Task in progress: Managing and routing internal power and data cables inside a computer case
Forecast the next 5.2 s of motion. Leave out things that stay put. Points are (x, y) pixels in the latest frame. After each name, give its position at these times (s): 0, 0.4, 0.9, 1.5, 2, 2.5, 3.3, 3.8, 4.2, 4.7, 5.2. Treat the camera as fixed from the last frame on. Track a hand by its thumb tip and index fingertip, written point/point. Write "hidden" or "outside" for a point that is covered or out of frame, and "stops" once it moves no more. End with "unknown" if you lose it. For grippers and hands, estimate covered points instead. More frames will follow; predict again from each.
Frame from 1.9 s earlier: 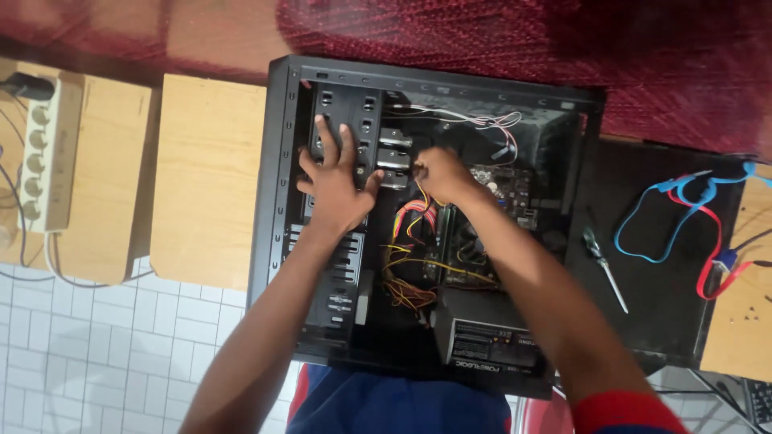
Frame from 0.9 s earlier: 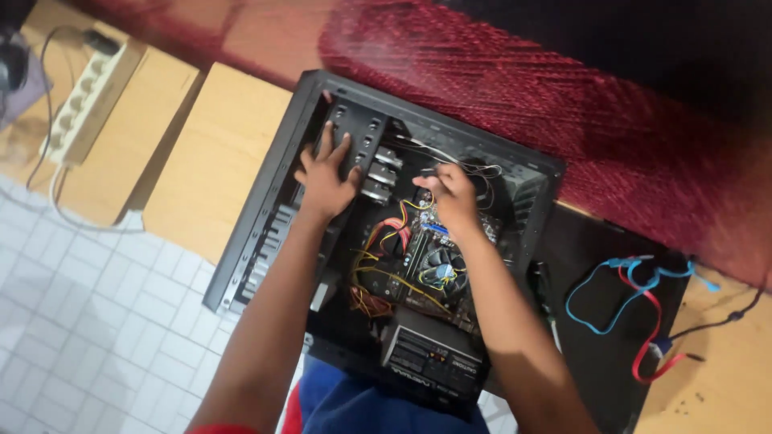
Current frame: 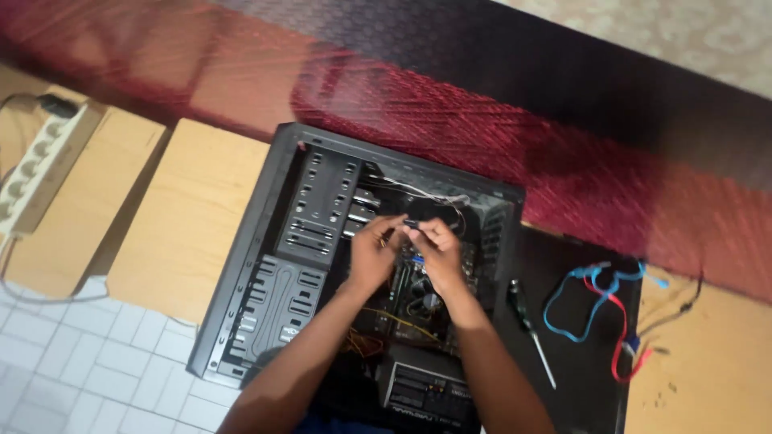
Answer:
power cable with black connector and colored wires: (410, 225) (409, 227) (393, 228) (380, 236) (380, 235) (379, 237) (388, 238) (383, 239) stops
left hand: (404, 232)/(407, 218) (406, 227)/(404, 220) (359, 212)/(347, 178) (372, 218)/(346, 177) stops
right hand: (412, 233)/(417, 229) (408, 234)/(415, 230) (390, 220)/(392, 214) (381, 229)/(380, 223) (384, 228)/(382, 222) (381, 228)/(379, 221) (393, 224)/(390, 216) (383, 226)/(380, 219) stops

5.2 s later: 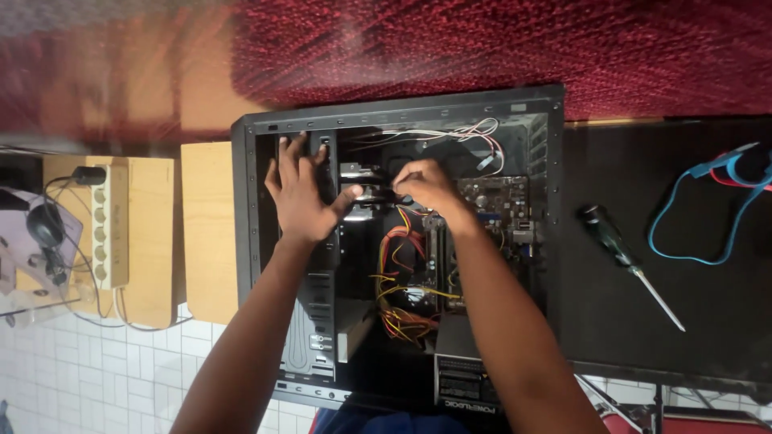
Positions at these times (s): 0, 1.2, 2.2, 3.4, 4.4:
power cable with black connector and colored wires: (398, 201) (404, 201) (398, 212) (431, 198) (435, 201)
right hand: (395, 189)/(392, 179) (404, 194)/(411, 187) (400, 217)/(405, 209) (441, 206)/(440, 194) (442, 215)/(440, 190)

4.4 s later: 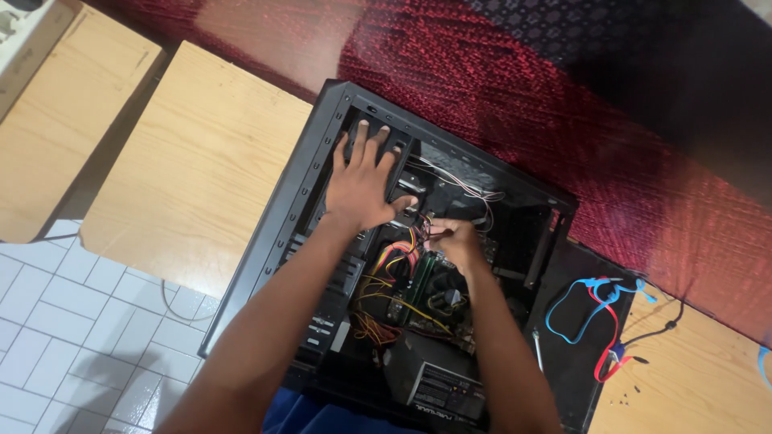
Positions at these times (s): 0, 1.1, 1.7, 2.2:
right hand: (426, 245)/(428, 222) (410, 245)/(414, 223) (424, 237)/(422, 225) (424, 240)/(421, 227)

